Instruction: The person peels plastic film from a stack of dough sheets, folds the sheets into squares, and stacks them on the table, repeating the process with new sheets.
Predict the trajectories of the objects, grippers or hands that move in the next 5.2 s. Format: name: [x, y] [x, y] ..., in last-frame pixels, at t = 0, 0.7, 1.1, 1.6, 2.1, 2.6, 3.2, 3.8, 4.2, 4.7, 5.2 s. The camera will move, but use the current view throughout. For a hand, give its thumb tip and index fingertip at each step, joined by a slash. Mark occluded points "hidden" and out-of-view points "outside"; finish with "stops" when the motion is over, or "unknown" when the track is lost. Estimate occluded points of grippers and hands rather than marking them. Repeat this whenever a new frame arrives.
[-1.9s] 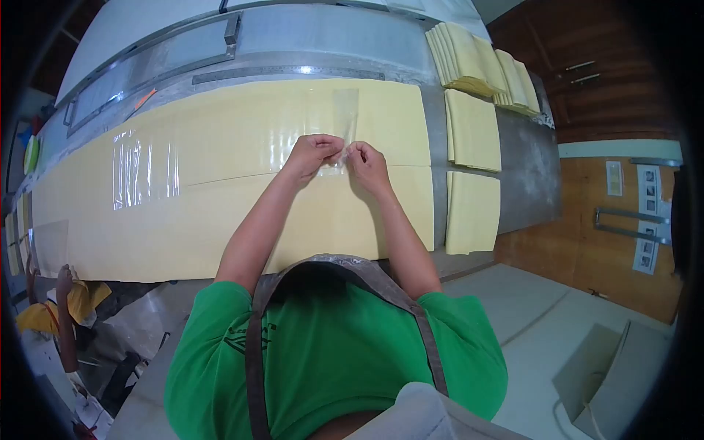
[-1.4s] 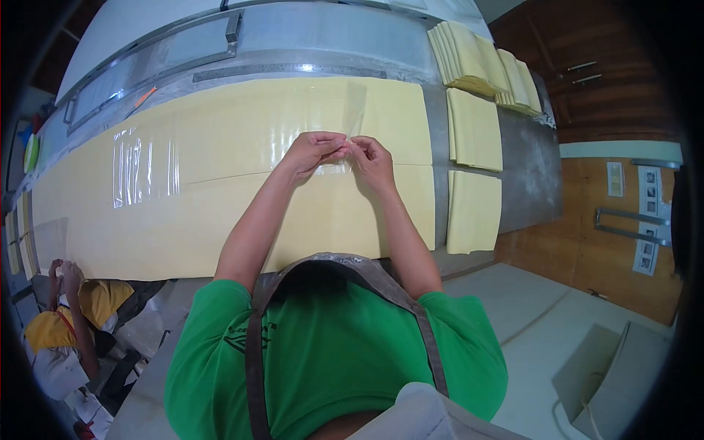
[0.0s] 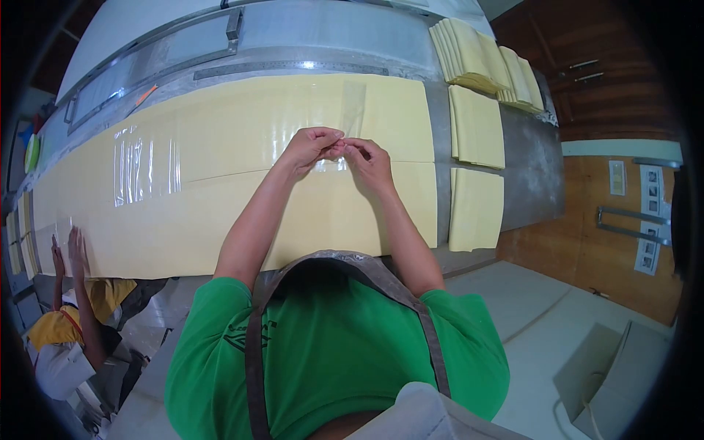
clear plastic film sheet: [350, 119] [347, 119] [351, 119] [350, 120] [350, 120] [332, 125] [327, 127] [338, 133] [340, 155] [295, 114] [289, 122]
left hand: [337, 130]/[341, 135] [341, 138]/[340, 133] [340, 137]/[342, 128] [339, 135]/[343, 131] [339, 133]/[343, 131] [335, 75]/[334, 81] [321, 83]/[317, 82] [346, 96]/[346, 97] [358, 101]/[351, 102] [195, 79]/[194, 75] [262, 119]/[240, 100]
right hand: [348, 144]/[345, 139] [342, 148]/[344, 139] [351, 140]/[348, 140] [352, 138]/[348, 138] [351, 139]/[348, 138] [355, 146]/[354, 146] [352, 147]/[352, 149] [359, 116]/[366, 111] [359, 111]/[363, 108] [409, 102]/[406, 106] [336, 128]/[362, 101]

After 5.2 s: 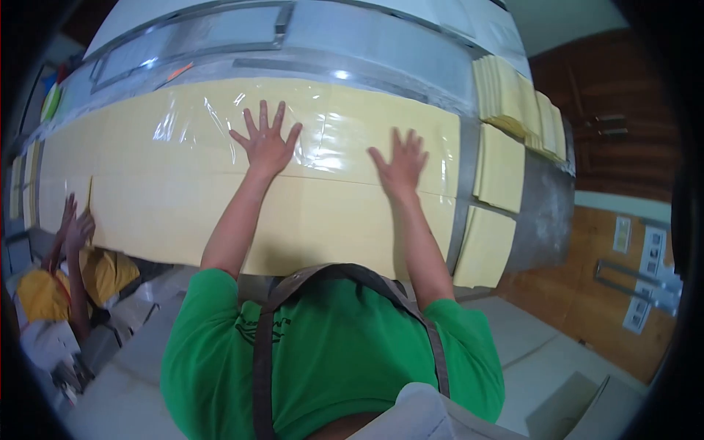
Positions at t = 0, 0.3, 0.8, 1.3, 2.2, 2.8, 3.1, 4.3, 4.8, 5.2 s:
clear plastic film sheet: [324, 132] [302, 127] [300, 117] [311, 125] [279, 108] stops
clear plastic film sheet: hidden hidden [422, 146] [499, 222] [254, 228] [212, 217] [241, 208] [199, 222] [189, 213] [193, 205]
left hand: [300, 125]/[280, 101] [230, 118]/[213, 98] [185, 118]/[169, 102] [287, 139]/[286, 115] [144, 184]/[165, 179] [123, 211]/[126, 210] [117, 220]/[123, 215] [135, 224]/[127, 215] [117, 181]/[117, 176] [119, 165]/[121, 165]
right hand: [371, 149]/[401, 127] [401, 150]/[413, 140] [558, 193]/[557, 191] [618, 262]/[622, 263] [338, 230]/[358, 217] [330, 226]/[343, 203] [362, 232]/[379, 211] [333, 240]/[360, 218] [336, 239]/[361, 216] unknown

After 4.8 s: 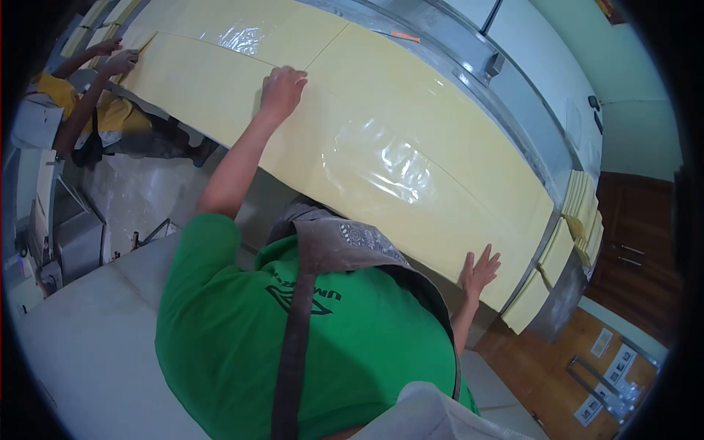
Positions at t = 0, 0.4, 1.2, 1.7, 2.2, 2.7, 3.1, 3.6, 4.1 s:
clear plastic film sheet: [374, 165] [375, 160] [378, 172] [430, 217] [465, 231] [472, 240] [467, 239] [473, 248] [439, 225]
yellow dough sheet: [380, 174] [380, 174] [380, 174] [380, 174] [421, 199] [423, 200] [424, 202] [440, 223] [423, 213]
left hand: [306, 78]/[304, 74] [310, 65]/[307, 66] [308, 135]/[305, 114] unknown

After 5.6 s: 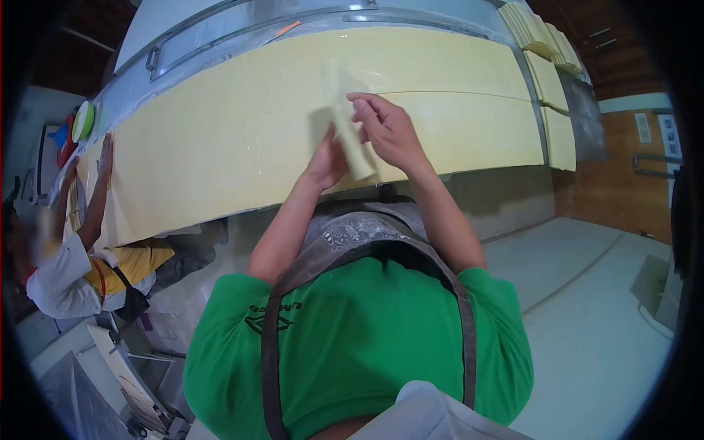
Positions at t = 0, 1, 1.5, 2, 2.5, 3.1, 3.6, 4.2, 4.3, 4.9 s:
clear plastic film sheet: [368, 60] [368, 60] [368, 60] [368, 60] [368, 60] [368, 60] [368, 60] [395, 75] stops
clear plastic film sheet: [275, 154] [251, 153] [268, 144] hidden hidden hidden hidden hidden hidden hidden
yellow dough sheet: [347, 126] [300, 156] [310, 149] [334, 143] [335, 137] [561, 139] stops
yellow dough sheet: [368, 60] [368, 60] [368, 60] [368, 60] [368, 60] [368, 60] [368, 60] [395, 75] [393, 77] [413, 69]
left hand: [338, 119]/[360, 120] [198, 177]/[210, 176] [268, 145]/[260, 148] [331, 138]/[320, 115] [319, 119]/[310, 117] [561, 120]/[555, 118] [558, 122]/[547, 99] [508, 92]/[502, 85] [491, 88]/[484, 83] [437, 40]/[435, 55]
right hand: [364, 106]/[368, 98] [260, 205]/[245, 189] [284, 176]/[284, 170] [364, 136]/[379, 113] [366, 126]/[373, 129] [584, 135]/[583, 135] [570, 112]/[572, 105] [521, 78]/[524, 76] [523, 74]/[524, 76] [500, 52]/[501, 51]

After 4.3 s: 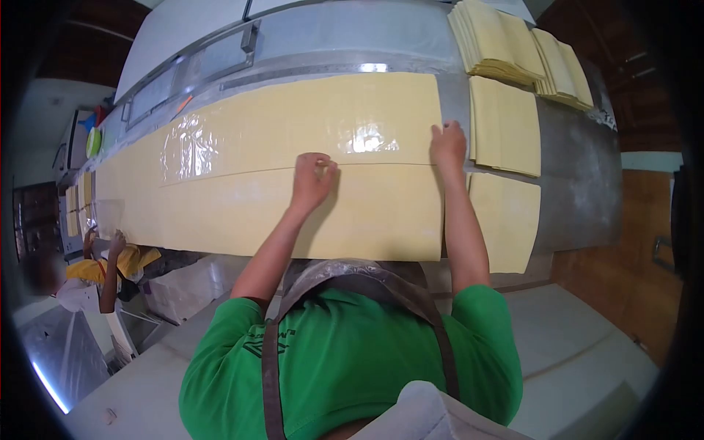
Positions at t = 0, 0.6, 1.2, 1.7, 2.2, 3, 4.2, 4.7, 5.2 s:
clear plastic film sheet: [303, 126] [292, 124] [274, 139] [232, 142] [214, 146] hidden hidden hidden hidden
yellow dough sheet: [303, 126] [300, 121] [323, 129] [273, 116] [266, 130] [207, 140] [194, 148] [200, 147] [202, 142]
left hand: [334, 161]/[326, 154] [253, 115]/[265, 128] [287, 144]/[280, 114] [198, 118]/[214, 113] [202, 132]/[198, 124] [162, 142]/[178, 132] [152, 150]/[158, 147] [170, 148]/[163, 136] [172, 140]/[170, 140]
right hand: [436, 121]/[446, 122] [348, 102]/[352, 100] [341, 110]/[357, 109] [210, 112]/[223, 106] [259, 118]/[273, 117] [191, 174]/[175, 155] [167, 163]/[166, 160] [188, 142]/[201, 125] [188, 135]/[203, 132]

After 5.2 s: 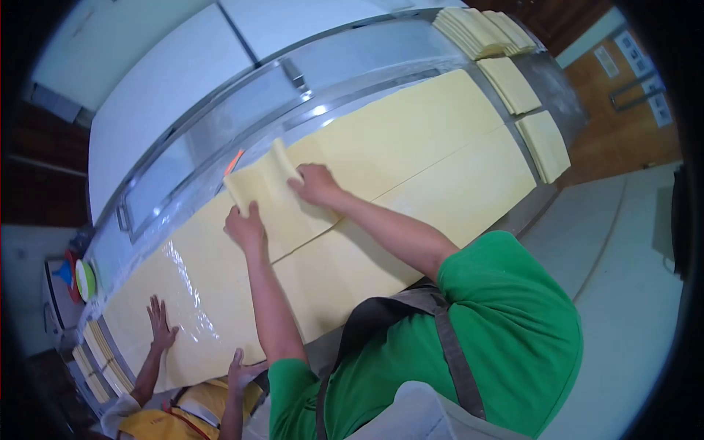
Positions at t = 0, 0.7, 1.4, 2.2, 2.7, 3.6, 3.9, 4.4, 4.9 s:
yellow dough sheet: [280, 198] [514, 82] stops
clear plastic film sheet: hidden hidden [477, 67] [448, 60] [385, 119] [309, 180] [324, 175] [318, 178] [321, 173]
left hand: [254, 201]/[245, 205] [507, 71]/[499, 72] [493, 81]/[485, 79] [368, 40]/[373, 40] [218, 172]/[217, 169] [214, 203]/[212, 202] [222, 207]/[219, 205] [230, 212]/[231, 209] [208, 200]/[205, 198]
right hand: [292, 178]/[306, 172] [534, 63]/[533, 64] [447, 39]/[446, 40] [498, 64]/[500, 60] [498, 104]/[492, 97] [351, 145]/[356, 122] [277, 178]/[274, 169] [229, 218]/[239, 217] [236, 206]/[241, 213]

